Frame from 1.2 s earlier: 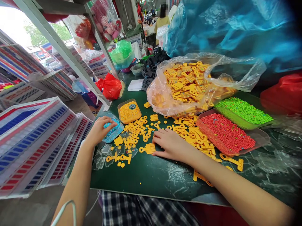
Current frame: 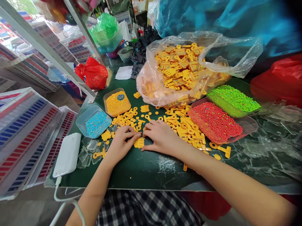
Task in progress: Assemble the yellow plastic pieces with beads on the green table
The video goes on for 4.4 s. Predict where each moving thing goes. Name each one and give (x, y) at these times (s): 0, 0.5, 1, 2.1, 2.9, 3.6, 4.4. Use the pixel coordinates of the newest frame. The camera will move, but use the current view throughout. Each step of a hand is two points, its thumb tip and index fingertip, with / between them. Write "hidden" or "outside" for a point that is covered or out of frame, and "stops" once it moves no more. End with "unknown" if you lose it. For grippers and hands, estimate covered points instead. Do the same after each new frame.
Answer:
left hand: (140, 134)/(143, 136) (140, 136)/(142, 141) (142, 135)/(142, 137) (126, 120)/(127, 121) (128, 107)/(126, 107) (140, 136)/(141, 135) (137, 136)/(140, 134)
right hand: (141, 151)/(145, 138) (141, 150)/(146, 139) (142, 150)/(145, 139) (142, 154)/(147, 144) (142, 153)/(147, 143) (142, 150)/(147, 141) (143, 149)/(147, 145)

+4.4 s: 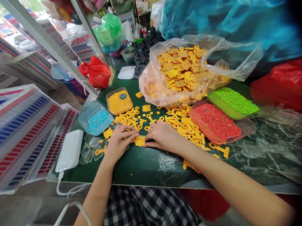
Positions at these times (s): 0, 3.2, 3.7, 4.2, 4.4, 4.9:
left hand: (139, 135)/(142, 132) (209, 121)/(199, 123) (138, 138)/(138, 139) (143, 143)/(145, 142) (140, 140)/(143, 140) (143, 143)/(146, 142)
right hand: (144, 147)/(148, 143) (241, 99)/(243, 94) unknown

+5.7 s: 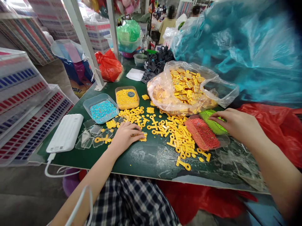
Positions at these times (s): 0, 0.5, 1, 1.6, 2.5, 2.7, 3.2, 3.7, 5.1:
small clear plastic cover: hidden hidden hidden hidden hidden (127, 137) (132, 141) stops
left hand: (145, 136)/(143, 137) (145, 137)/(142, 138) (141, 134)/(139, 136) (142, 135)/(140, 137) (136, 136)/(136, 139) (128, 144)/(130, 147) (127, 143)/(130, 146) (121, 147)/(121, 149) (139, 125)/(132, 136)
right hand: (208, 116)/(211, 118) (156, 137)/(159, 139) (141, 140)/(143, 140) (142, 141)/(143, 142) (147, 142)/(146, 141) (147, 143)/(147, 144) (147, 142)/(147, 144) (145, 142)/(145, 143) (147, 136)/(146, 136)

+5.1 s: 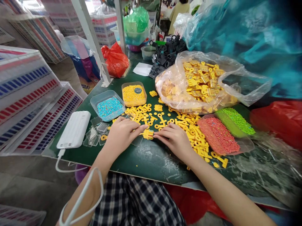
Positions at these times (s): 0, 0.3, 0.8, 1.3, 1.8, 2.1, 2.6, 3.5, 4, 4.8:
left hand: (147, 125)/(139, 135) (168, 111)/(160, 125) (296, 108)/(283, 115) (165, 123)/(162, 124) (149, 134)/(146, 137) (149, 135)/(146, 138) (149, 134)/(145, 135) (145, 134)/(144, 136) (140, 133)/(139, 137) (138, 131)/(133, 138)
right hand: (155, 136)/(154, 136) (209, 109)/(201, 128) outside (172, 146)/(172, 147) (152, 141)/(152, 142) (152, 141)/(152, 142) (152, 141)/(153, 141) (149, 138)/(148, 137) (155, 134)/(154, 134) (142, 141)/(144, 142)

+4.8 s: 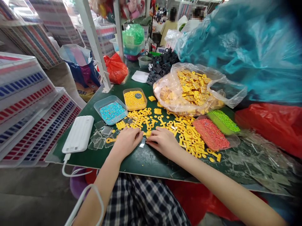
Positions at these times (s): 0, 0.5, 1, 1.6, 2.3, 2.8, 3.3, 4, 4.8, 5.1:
yellow slotted plastic piece with ring handle: (148, 134) (146, 135) (149, 135) (150, 135) (154, 136) hidden hidden hidden hidden (151, 135)
left hand: (142, 133)/(138, 139) (142, 134)/(138, 140) (142, 133)/(138, 141) (142, 132)/(138, 140) (157, 134)/(156, 136) (179, 137)/(178, 136) (171, 132)/(170, 132) (168, 133)/(166, 134) (172, 139)/(172, 136) (156, 142)/(160, 130)
right hand: (146, 142)/(148, 143) (144, 140)/(146, 141) (149, 137)/(151, 138) (152, 134)/(153, 135) (169, 134)/(170, 136) (183, 139)/(184, 138) (226, 125)/(229, 121) unknown

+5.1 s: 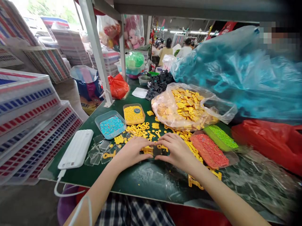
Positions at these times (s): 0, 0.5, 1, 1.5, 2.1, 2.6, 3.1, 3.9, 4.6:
yellow slotted plastic piece with ring handle: (148, 150) (148, 149) (148, 150) (149, 151) (158, 150) hidden hidden hidden hidden
small clear plastic cover: (158, 151) (149, 150) (148, 150) (149, 151) (158, 150) hidden hidden hidden hidden
clear bag of yellow plastic pieces: (188, 108) (188, 108) (188, 108) (188, 108) (188, 108) (188, 108) (188, 105) (193, 104) (196, 104)
left hand: (153, 158)/(157, 146) (145, 153)/(150, 147) (146, 153)/(149, 147) (147, 154)/(149, 148) (152, 154)/(155, 144) (144, 137)/(148, 141) (144, 137)/(146, 141) (168, 117)/(162, 107) (170, 119)/(163, 112)
right hand: (155, 157)/(156, 147) (149, 156)/(150, 147) (150, 154)/(150, 148) (148, 156)/(152, 148) (158, 144)/(161, 147) (169, 121)/(178, 110) (180, 107)/(176, 108) (187, 96)/(185, 93) (195, 94)/(193, 92)

